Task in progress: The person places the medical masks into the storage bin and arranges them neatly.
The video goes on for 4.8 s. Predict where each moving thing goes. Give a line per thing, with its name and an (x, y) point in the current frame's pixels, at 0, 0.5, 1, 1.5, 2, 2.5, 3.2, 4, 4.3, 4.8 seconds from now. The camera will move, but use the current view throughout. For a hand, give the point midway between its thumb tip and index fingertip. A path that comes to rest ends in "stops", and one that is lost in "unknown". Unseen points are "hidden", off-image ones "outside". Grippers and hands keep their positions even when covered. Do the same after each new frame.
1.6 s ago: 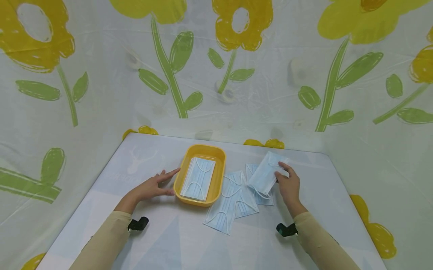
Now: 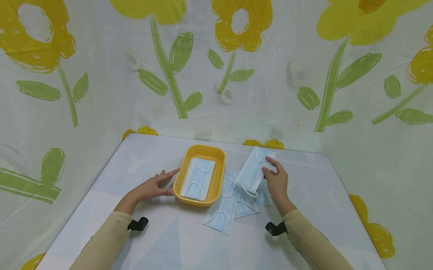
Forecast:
light blue medical mask: (254, 170) (249, 167) (242, 167) (233, 170) (226, 172) (219, 174) (208, 175) (200, 174) (198, 174) (196, 176)
right hand: (264, 163) (259, 160) (253, 158) (243, 160) (233, 162) (226, 163) (213, 163) (203, 162) (200, 162) (198, 166)

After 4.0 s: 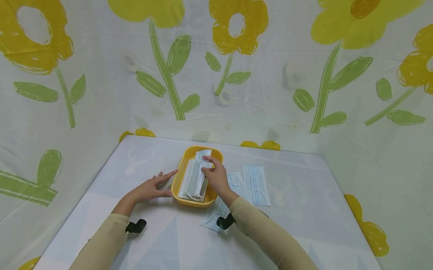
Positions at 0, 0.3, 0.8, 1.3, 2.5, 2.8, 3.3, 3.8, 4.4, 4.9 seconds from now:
right hand: (200, 163) (198, 164) (196, 167) (199, 168) (209, 167) (213, 165) (220, 166) (226, 168) (230, 174) (232, 178)

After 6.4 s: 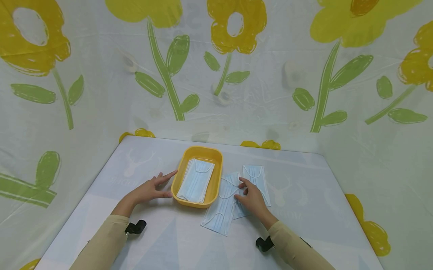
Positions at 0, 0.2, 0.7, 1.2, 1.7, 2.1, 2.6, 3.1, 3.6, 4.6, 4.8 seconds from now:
light blue medical mask: (221, 207) (221, 207) (220, 208) (220, 208) (222, 207) (226, 200) (226, 199) (228, 197) (230, 195) (236, 191) (236, 190)
right hand: (236, 188) (236, 188) (234, 188) (233, 191) (232, 192) (236, 185) (233, 188) (234, 186) (237, 184) (242, 180) (243, 179)

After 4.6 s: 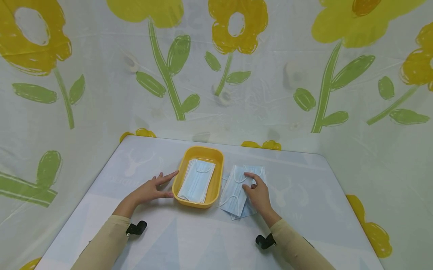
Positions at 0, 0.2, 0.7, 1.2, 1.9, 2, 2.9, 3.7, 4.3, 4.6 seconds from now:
light blue medical mask: (236, 191) (236, 190) (237, 188) (239, 185) (241, 180) (241, 179) (236, 174) (219, 177) (208, 176) (204, 176)
right hand: (243, 181) (243, 180) (245, 177) (247, 174) (250, 170) (251, 168) (245, 164) (227, 167) (215, 165) (210, 164)

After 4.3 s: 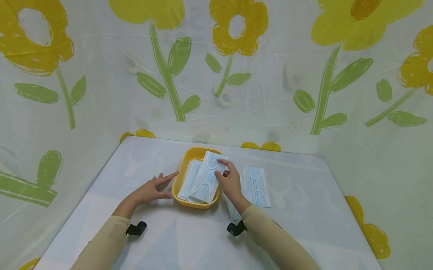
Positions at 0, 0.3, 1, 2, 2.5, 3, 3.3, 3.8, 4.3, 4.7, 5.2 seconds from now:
light blue medical mask: (208, 177) (204, 176) (196, 179) stops
right hand: (215, 166) (210, 165) (201, 167) (207, 166) (210, 165) (214, 166) (217, 166) (222, 167) (227, 170) (232, 174) (234, 176)

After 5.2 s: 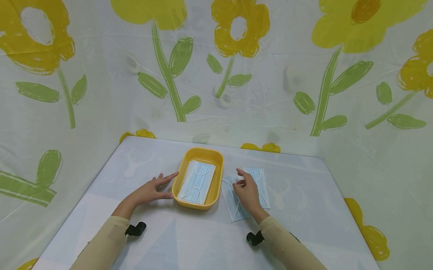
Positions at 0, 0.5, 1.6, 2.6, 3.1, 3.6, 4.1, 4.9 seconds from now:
light blue medical mask: (236, 199) (236, 199) (236, 199) (239, 198) (239, 197) (240, 196) (241, 194) (243, 190)
right hand: (234, 177) (238, 179) (238, 182) (235, 187) (236, 185) (239, 183) (241, 183) (245, 179)

